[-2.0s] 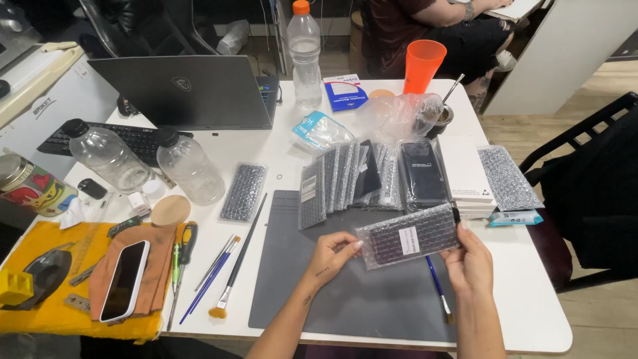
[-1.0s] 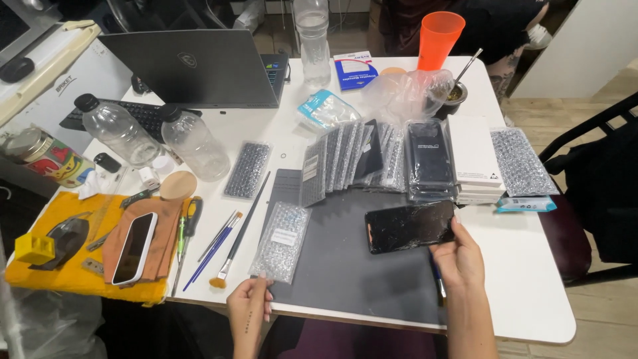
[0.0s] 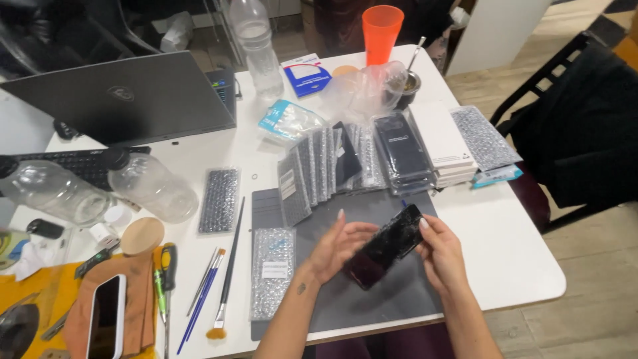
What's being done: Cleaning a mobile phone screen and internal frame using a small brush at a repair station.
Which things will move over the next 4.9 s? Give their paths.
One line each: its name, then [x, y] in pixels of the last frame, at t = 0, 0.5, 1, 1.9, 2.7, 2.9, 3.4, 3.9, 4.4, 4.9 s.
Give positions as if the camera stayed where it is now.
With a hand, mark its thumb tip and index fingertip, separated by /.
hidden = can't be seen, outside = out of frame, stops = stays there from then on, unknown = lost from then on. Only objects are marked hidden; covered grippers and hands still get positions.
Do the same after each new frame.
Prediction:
black phone screen with metal frame: [386, 246] [343, 255] [364, 222] [356, 233] [352, 237] [353, 241] stops
large black-handled brush: [231, 267] [231, 267] [230, 261] [457, 220] [392, 249] [395, 246] [392, 251] [401, 256] [396, 252] [401, 266]
left hand: [342, 211]/[376, 225] [323, 203]/[366, 212] [341, 193]/[382, 208] [329, 203]/[374, 207] [321, 202]/[362, 215] [322, 205]/[366, 213] [327, 206]/[355, 225] [323, 206]/[361, 205] [327, 208]/[359, 219] [325, 207]/[367, 211]
right hand: [421, 222]/[416, 217] [316, 196]/[314, 189] [231, 280]/[220, 284] [438, 215]/[430, 199] [367, 224]/[369, 242] [370, 216]/[368, 232] [365, 224]/[362, 239] [383, 231]/[379, 246] [375, 223]/[373, 239] [383, 241]/[380, 258]

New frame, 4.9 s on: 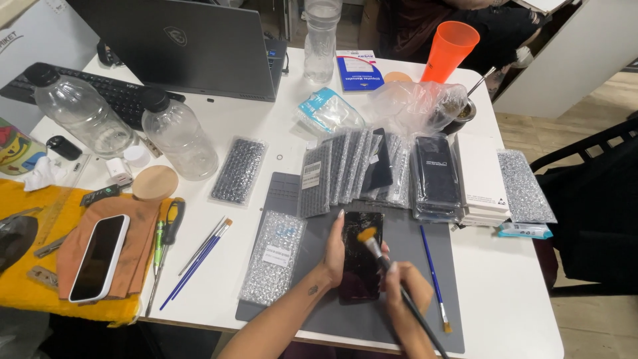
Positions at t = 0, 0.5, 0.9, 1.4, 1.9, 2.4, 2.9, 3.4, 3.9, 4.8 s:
large black-handled brush: [406, 297] [411, 311] [401, 305] [400, 293] [398, 314] [406, 320] [410, 327] [397, 349] [396, 351] [436, 301]
left hand: [342, 212]/[385, 230] [340, 211]/[384, 241] [339, 212]/[382, 239] [341, 210]/[374, 239] [336, 209]/[378, 232] [335, 208]/[377, 234] [335, 208]/[377, 236] [333, 208]/[374, 233] [334, 207]/[372, 232] [342, 203]/[380, 249]
right hand: [394, 267]/[385, 282] [397, 281]/[388, 296] [381, 269]/[375, 286] [374, 258]/[368, 272] [376, 281]/[370, 297] [384, 289]/[382, 305] [389, 296]/[386, 311] [386, 322]/[378, 338] [384, 321]/[377, 337] [377, 282]/[391, 294]

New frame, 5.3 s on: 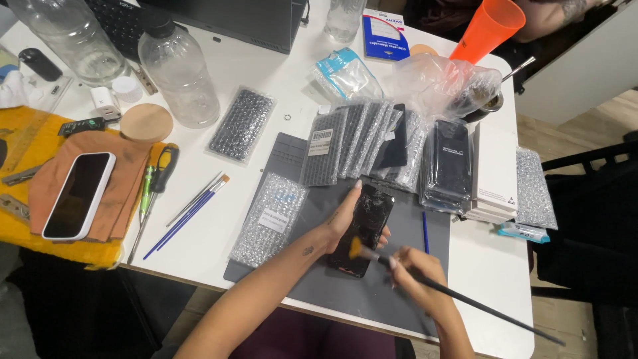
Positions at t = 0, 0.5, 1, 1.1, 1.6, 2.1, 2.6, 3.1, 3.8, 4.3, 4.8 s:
large black-handled brush: [449, 292] [452, 310] [404, 316] [396, 315] [404, 282] [390, 304] [395, 314] [409, 304] [400, 322] [396, 326] [396, 309]
right hand: [390, 262]/[405, 278] [402, 280]/[411, 298] [389, 291]/[384, 305] [378, 286]/[373, 303] [391, 240]/[385, 256] [383, 265]/[371, 276] [384, 281]/[377, 289] [400, 271]/[392, 286] [397, 296]/[389, 309] [396, 300]/[387, 314] [391, 281]/[384, 290]

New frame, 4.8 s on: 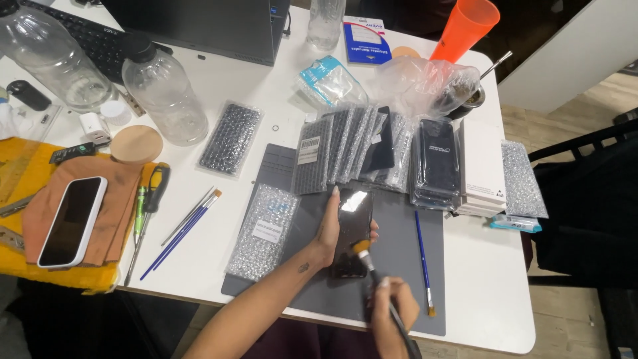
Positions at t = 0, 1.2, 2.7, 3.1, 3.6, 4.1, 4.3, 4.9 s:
black phone screen with metal frame: [352, 233] [353, 236] [352, 237] [353, 236] [355, 240] [354, 240] [359, 248] [377, 246]
large black-handled brush: [393, 310] [393, 303] [379, 313] [394, 286] [484, 288] [455, 276] [454, 269] [442, 279]
left hand: [337, 187]/[373, 229] [335, 190]/[373, 219] [334, 190]/[374, 224] [333, 191]/[373, 230] [337, 193]/[378, 230] [342, 192]/[384, 208] [352, 202]/[366, 217] [379, 222]/[379, 211]
right hand: [387, 283]/[380, 292] [376, 270]/[369, 280] [366, 284]/[362, 297] [376, 243]/[372, 262] [441, 250]/[439, 265] [441, 279]/[446, 271] [444, 275]/[451, 260] [425, 273]/[433, 271]

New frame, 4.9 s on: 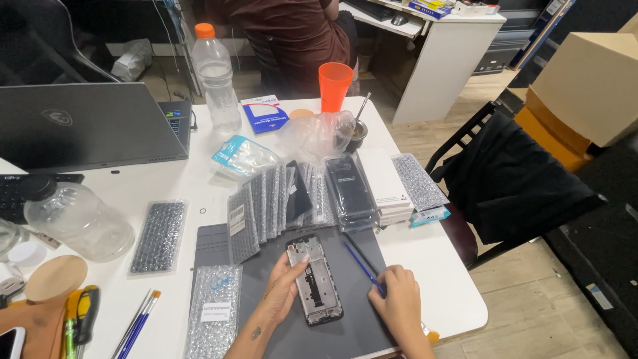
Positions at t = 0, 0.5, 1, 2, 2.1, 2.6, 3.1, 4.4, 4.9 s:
black phone screen with metal frame: [315, 280] [310, 287] [305, 294] [301, 297] [301, 297] [301, 298] [301, 297] [298, 268] [302, 271]
small blue-handled brush: [373, 280] [374, 266] [376, 284] [337, 272] [342, 269] [351, 272] [334, 277] [328, 297] [338, 297]
left hand: [307, 258]/[309, 249] [304, 264]/[319, 254] [273, 246]/[319, 268] [278, 247]/[311, 253] [278, 246]/[312, 253] [278, 247]/[313, 254] [277, 246]/[313, 253] [287, 251]/[318, 253] [286, 257]/[311, 253]
right hand: [376, 289]/[381, 284] [377, 281]/[379, 281] [355, 271]/[352, 277] [312, 264]/[315, 266] [313, 263]/[316, 265] [321, 258]/[324, 263] [306, 268]/[309, 273] [298, 278]/[307, 292] [307, 279]/[311, 284]

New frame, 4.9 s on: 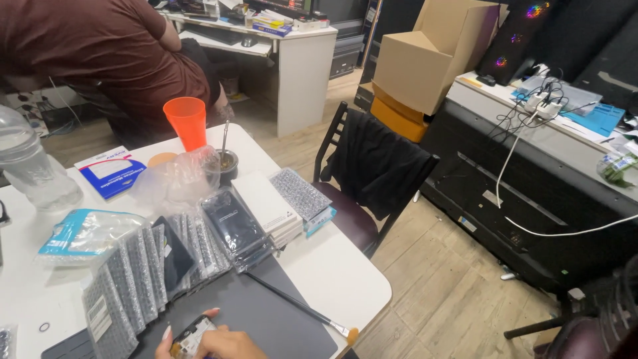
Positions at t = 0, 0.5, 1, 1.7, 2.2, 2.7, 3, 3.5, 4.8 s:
black phone screen with metal frame: [193, 339] outside outside outside outside outside outside outside outside
small blue-handled brush: [245, 347] [258, 341] [264, 340] outside outside outside outside outside outside
left hand: [168, 332]/[199, 314] [171, 325]/[214, 313] [159, 326]/[210, 311] [145, 328]/[195, 310] stops
right hand: [207, 342]/[215, 345] [214, 334]/[220, 340] [224, 334]/[236, 343] outside outside outside outside outside outside

